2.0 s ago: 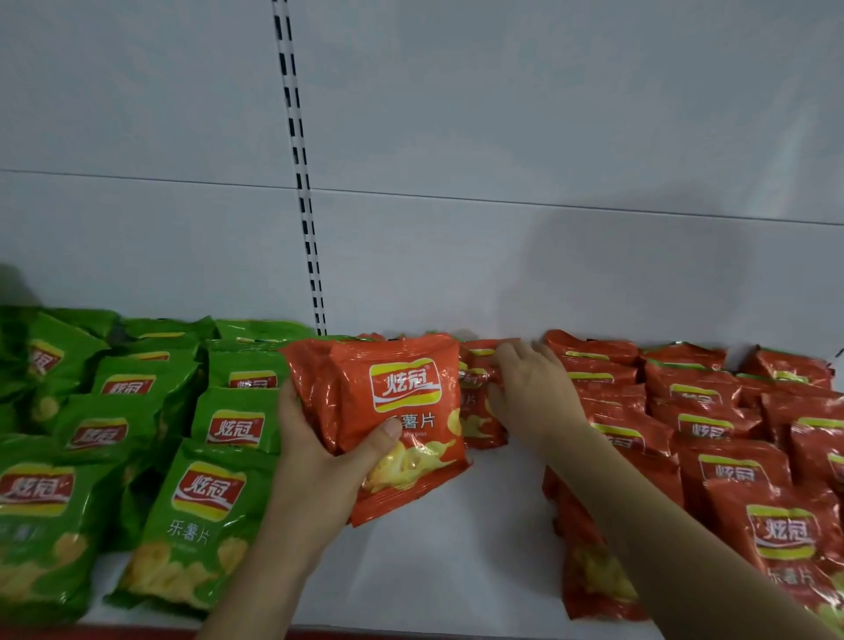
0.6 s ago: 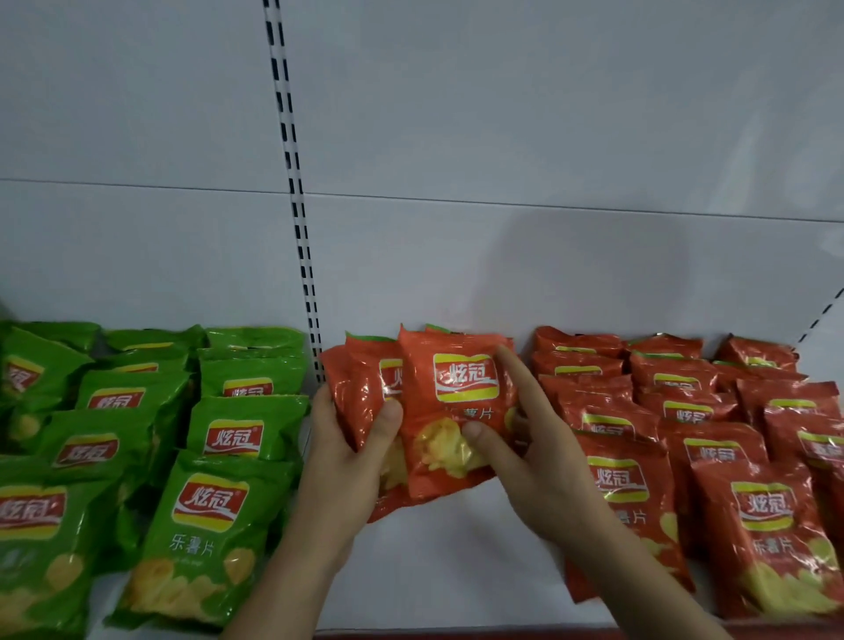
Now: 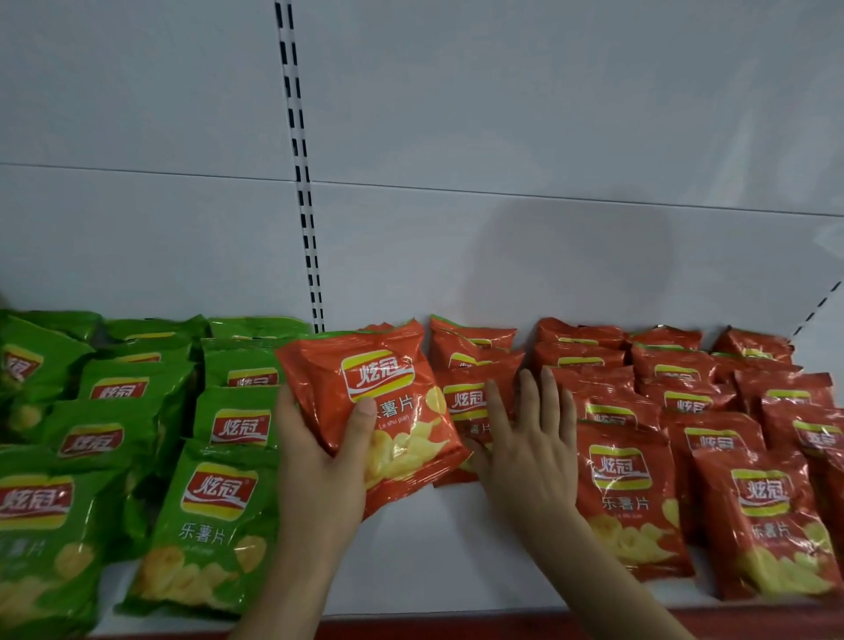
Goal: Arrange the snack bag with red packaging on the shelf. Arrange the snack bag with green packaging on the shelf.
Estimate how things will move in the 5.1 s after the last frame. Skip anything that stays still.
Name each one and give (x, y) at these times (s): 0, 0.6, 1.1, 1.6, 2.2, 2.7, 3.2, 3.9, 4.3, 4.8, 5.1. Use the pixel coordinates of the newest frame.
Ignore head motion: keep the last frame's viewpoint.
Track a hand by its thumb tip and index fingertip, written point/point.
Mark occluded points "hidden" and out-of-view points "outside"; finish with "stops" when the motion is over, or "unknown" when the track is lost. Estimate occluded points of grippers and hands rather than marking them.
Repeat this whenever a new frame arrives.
red chip bag: (386, 412) (429, 443) (472, 440) (532, 439) (532, 439) (532, 439) hidden hidden hidden hidden hidden
red chip bag: (298, 383) (360, 406) (350, 419) (461, 457) (481, 489) (508, 472) (508, 472) hidden hidden hidden hidden
left hand: (370, 402)/(317, 368) (419, 430)/(376, 392) (341, 435)/(304, 404) (447, 460)/(411, 412) (478, 507)/(451, 470) (354, 513)/(322, 456) outside outside outside outside outside
right hand: (466, 433)/(498, 392) (445, 482)/(469, 399) (478, 470)/(496, 418) (494, 510)/(527, 428) (515, 533)/(523, 463) (399, 538)/(410, 462) outside outside outside outside outside/(22, 386)

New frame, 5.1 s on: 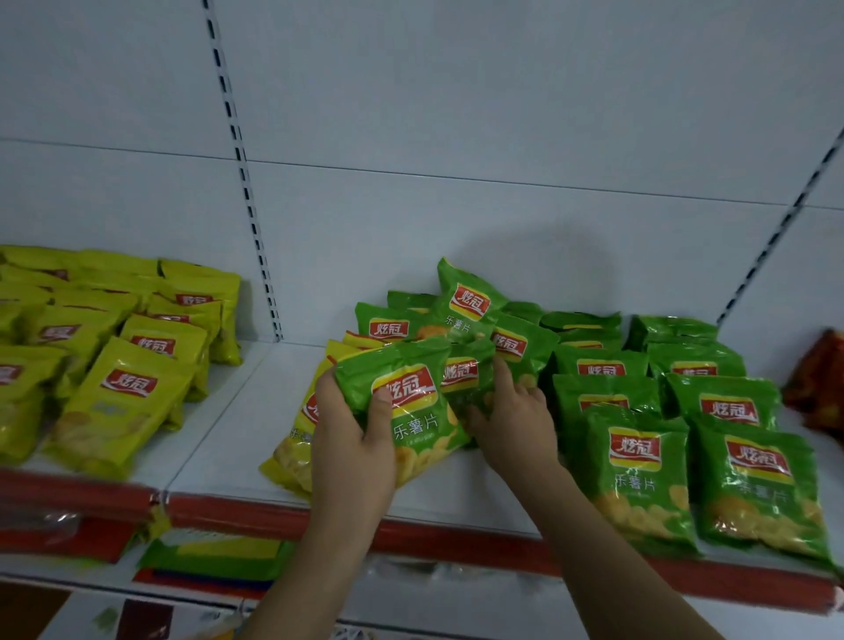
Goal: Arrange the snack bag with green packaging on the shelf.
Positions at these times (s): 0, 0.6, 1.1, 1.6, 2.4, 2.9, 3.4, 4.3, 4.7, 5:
green chip bag: (464, 383) (455, 378) (391, 344) (425, 366) (403, 358) (365, 331) (362, 329) (423, 354) (384, 341) (410, 369)
green chip bag: (402, 412) (387, 363) (320, 325) (354, 341) hidden hidden hidden hidden hidden hidden
green chip bag: (464, 303) (464, 303) (475, 323) (556, 294) (476, 357) (438, 335) (436, 324) (509, 307) (496, 355) (489, 368)
green chip bag: (517, 350) (517, 350) (517, 350) (517, 350) (512, 352) (508, 354) (507, 347) (503, 329) (499, 314) (499, 314)
left hand: (383, 391)/(360, 373) (436, 349)/(415, 343) (391, 334)/(351, 318) (422, 361)/(386, 340) (470, 383)/(418, 326) (435, 359)/(374, 313) (437, 353)/(375, 308) (439, 322)/(418, 315) (376, 320)/(343, 313) (401, 352)/(374, 340)
right hand: (467, 405)/(501, 357) (483, 386)/(496, 337) (453, 349)/(478, 293) (551, 334)/(589, 263) (533, 359)/(539, 294) (497, 380)/(492, 332) (497, 391)/(482, 329) (519, 348)/(542, 276) (503, 377)/(516, 327) (475, 399)/(511, 356)

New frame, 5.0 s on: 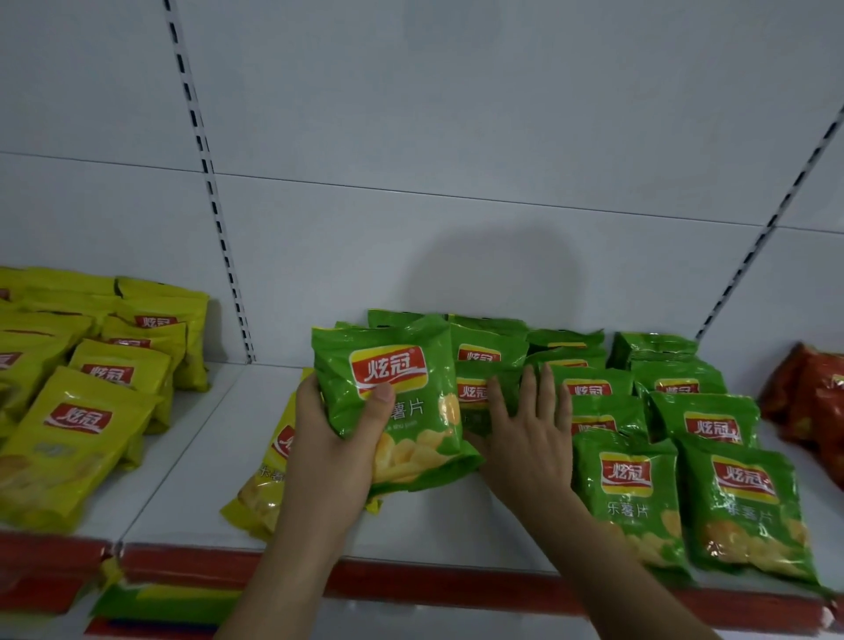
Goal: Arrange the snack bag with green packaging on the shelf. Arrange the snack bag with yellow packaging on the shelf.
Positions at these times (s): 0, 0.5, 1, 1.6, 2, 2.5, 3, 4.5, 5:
green chip bag: (396, 402) (423, 414) (521, 386) (485, 429) (486, 417) (489, 401) stops
green chip bag: hidden (353, 344) (398, 391) (419, 419) (474, 438) (489, 468) (494, 474) stops
green chip bag: (481, 402) (482, 376) stops
yellow chip bag: (270, 475) (270, 475) (270, 475) (270, 475) (270, 475) (270, 475) (270, 475) (183, 422) (319, 407)
yellow chip bag: (326, 386) (326, 386) (326, 386) (326, 386) (326, 386) (326, 386) (326, 386) (218, 421) (249, 426)
yellow chip bag: (355, 364) (355, 364) (355, 364) (355, 364) (355, 364) (355, 364) (355, 364) (101, 372) (93, 382)
left hand: (386, 386)/(357, 371) (413, 395)/(384, 370) (379, 371)/(355, 351) (394, 397)/(376, 374) (454, 415)/(411, 362) (471, 468)/(451, 433) (387, 444)/(375, 399) (227, 390)/(235, 383) (259, 411)/(213, 380)
right hand: (462, 426)/(497, 377) (495, 389)/(511, 346) (519, 413)/(553, 341) (472, 454)/(498, 398) (494, 458)/(521, 385) (492, 502)/(509, 451) (429, 500)/(448, 439) (312, 466)/(333, 400) (367, 445)/(396, 385)

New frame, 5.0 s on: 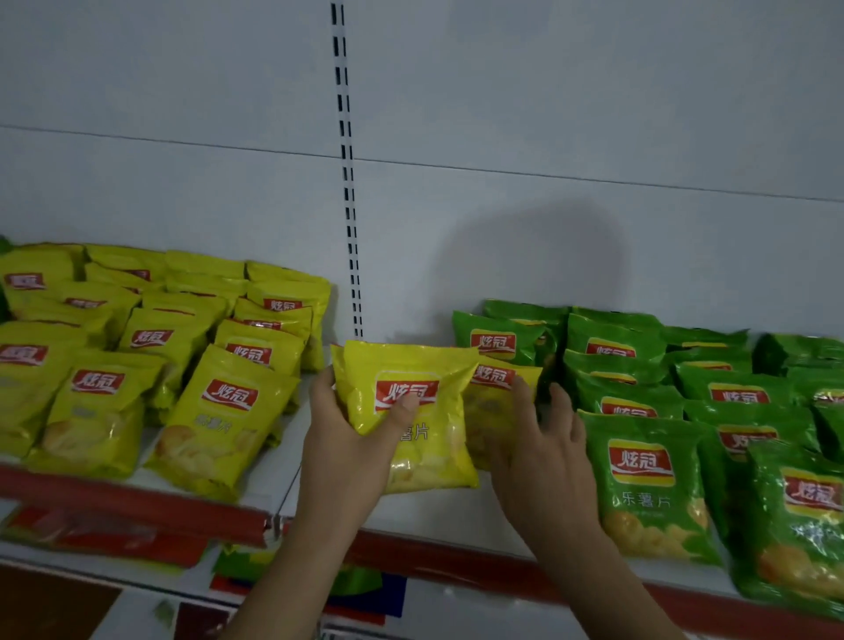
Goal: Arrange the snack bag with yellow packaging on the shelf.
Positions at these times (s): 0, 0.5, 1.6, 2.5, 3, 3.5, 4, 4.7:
yellow chip bag: (498, 402) (485, 366) outside (8, 318) (21, 318) (29, 304) (10, 285) (10, 285)
yellow chip bag: (411, 416) (310, 426) outside outside outside outside outside outside
yellow chip bag: (340, 369) (204, 391) outside outside outside outside outside outside
left hand: (412, 401)/(360, 368) (332, 407)/(269, 372) outside outside outside outside outside outside
right hand: (492, 439)/(523, 380) (487, 421)/(520, 356) outside (8, 341)/(26, 286) (12, 337)/(38, 277) (5, 344)/(27, 282) outside outside/(29, 331)

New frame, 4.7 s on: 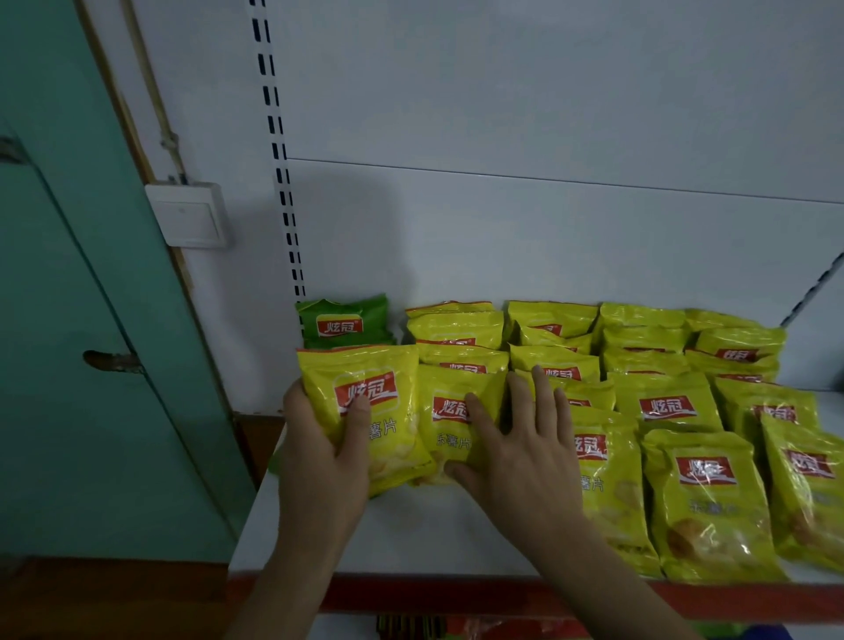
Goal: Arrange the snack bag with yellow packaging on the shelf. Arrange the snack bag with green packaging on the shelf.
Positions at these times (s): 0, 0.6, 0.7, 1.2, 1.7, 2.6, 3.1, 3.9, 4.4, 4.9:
yellow chip bag: (459, 420) (464, 378) (464, 378) (464, 378) (464, 378) (464, 378) (464, 378) (464, 378) (464, 378) hidden
yellow chip bag: (369, 416) (439, 433) (458, 439) (470, 462) stops
green chip bag: (327, 417) (327, 417) (327, 417) (327, 417) (353, 412) (259, 422) (255, 404) (191, 356) (153, 352) (257, 331)
green chip bag: (350, 350) (350, 350) (350, 350) (350, 350) (350, 350) (367, 378) (342, 399) (245, 389) (204, 390) (279, 366)
green chip bag: (343, 323) (343, 323) (343, 323) (343, 323) (343, 323) (343, 323) (343, 323) (330, 338) (317, 339) (322, 399)
left hand: (364, 403)/(336, 380) (432, 413)/(380, 364) (455, 426)/(401, 368) (464, 464)/(437, 411) (362, 417)/(317, 378) (223, 410)/(210, 400) (221, 407)/(206, 382) (221, 375)/(196, 356) (187, 375)/(148, 356) (276, 373)/(250, 339)
right hand: (449, 472)/(477, 404) (461, 458)/(485, 389) (471, 471)/(487, 412) (477, 506)/(492, 440) (442, 491)/(446, 432) (320, 429)/(359, 373) (337, 426)/(341, 398) (349, 350)/(350, 289) (355, 333)/(344, 298) (343, 387)/(367, 357)

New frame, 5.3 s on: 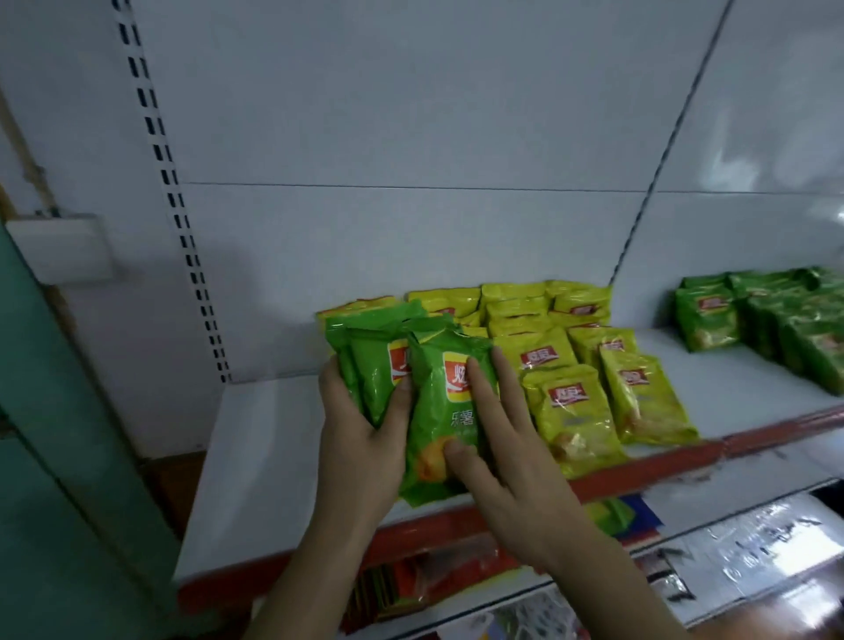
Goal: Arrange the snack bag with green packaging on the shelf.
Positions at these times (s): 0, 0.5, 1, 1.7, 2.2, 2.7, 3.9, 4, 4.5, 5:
green chip bag: (350, 337) (702, 352) (739, 311) (670, 284) (700, 301) (721, 307) (743, 335) (757, 339) (760, 365) (769, 369)
green chip bag: (385, 369) (789, 403) (804, 330) (744, 304) (776, 317) (824, 318) (822, 326) outside stops
green chip bag: (448, 412) outside outside (722, 331) (732, 325) (819, 297) stops
left hand: (406, 382)/(363, 350) (755, 410)/(667, 349) (773, 352)/(716, 313) (704, 316)/(659, 288) (734, 326)/(688, 307) (761, 330)/(709, 309) (743, 341)/(713, 320) (751, 344)/(723, 316) (759, 380)/(731, 344) (786, 376)/(747, 349)
right hand: (448, 436)/(473, 357) (825, 491)/outside (811, 406)/outside (707, 357)/(717, 321) (716, 352)/(707, 317) (789, 343)/(780, 307) (779, 342)/(767, 316) (805, 334)/(794, 309) (785, 381)/(769, 349) (791, 388)/(774, 357)

